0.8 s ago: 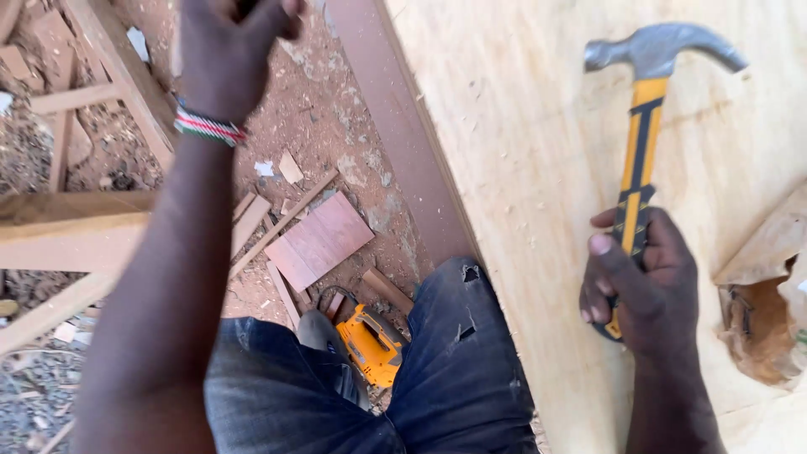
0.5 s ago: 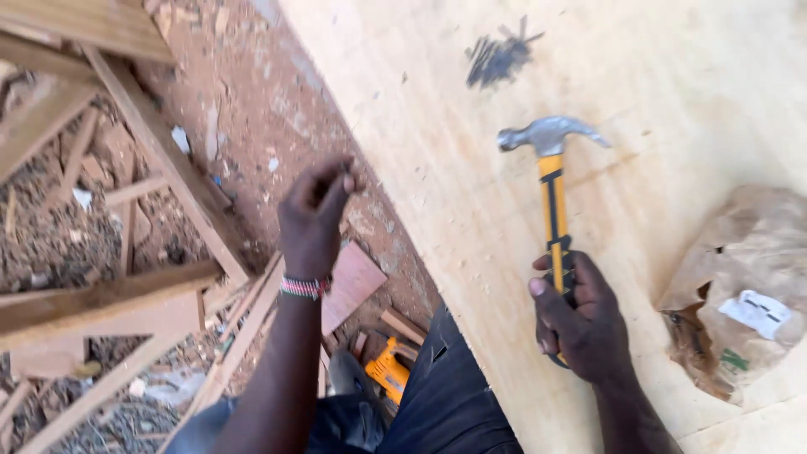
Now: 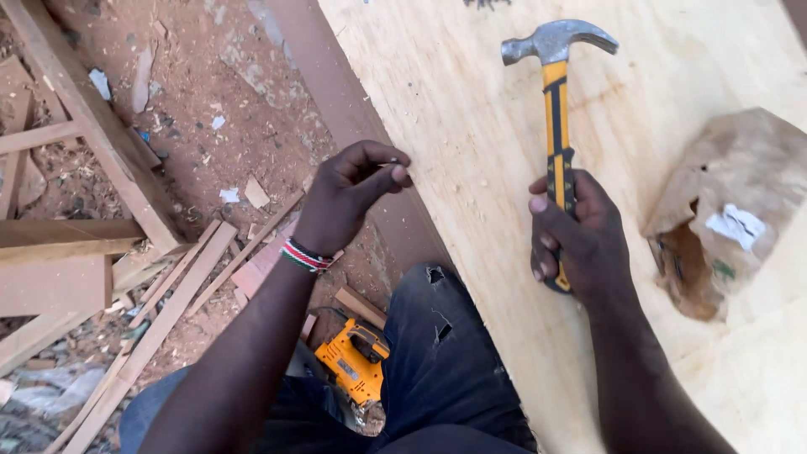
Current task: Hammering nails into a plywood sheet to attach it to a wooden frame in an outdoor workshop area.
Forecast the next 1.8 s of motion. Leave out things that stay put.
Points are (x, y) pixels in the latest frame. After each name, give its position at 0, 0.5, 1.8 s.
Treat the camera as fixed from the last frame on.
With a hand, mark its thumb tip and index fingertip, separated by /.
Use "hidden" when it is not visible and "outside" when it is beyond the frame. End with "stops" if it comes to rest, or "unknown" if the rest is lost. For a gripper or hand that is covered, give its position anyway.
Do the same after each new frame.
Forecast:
yellow and black claw hammer: (557, 141) (561, 186) (555, 234)
small metal nail: (392, 164) (456, 164) (464, 169)
left hand: (407, 172)/(407, 159) (465, 168)/(468, 155) (465, 171)/(470, 168)
right hand: (534, 201)/(532, 193) (529, 231)/(530, 216) (547, 312)/(556, 239)

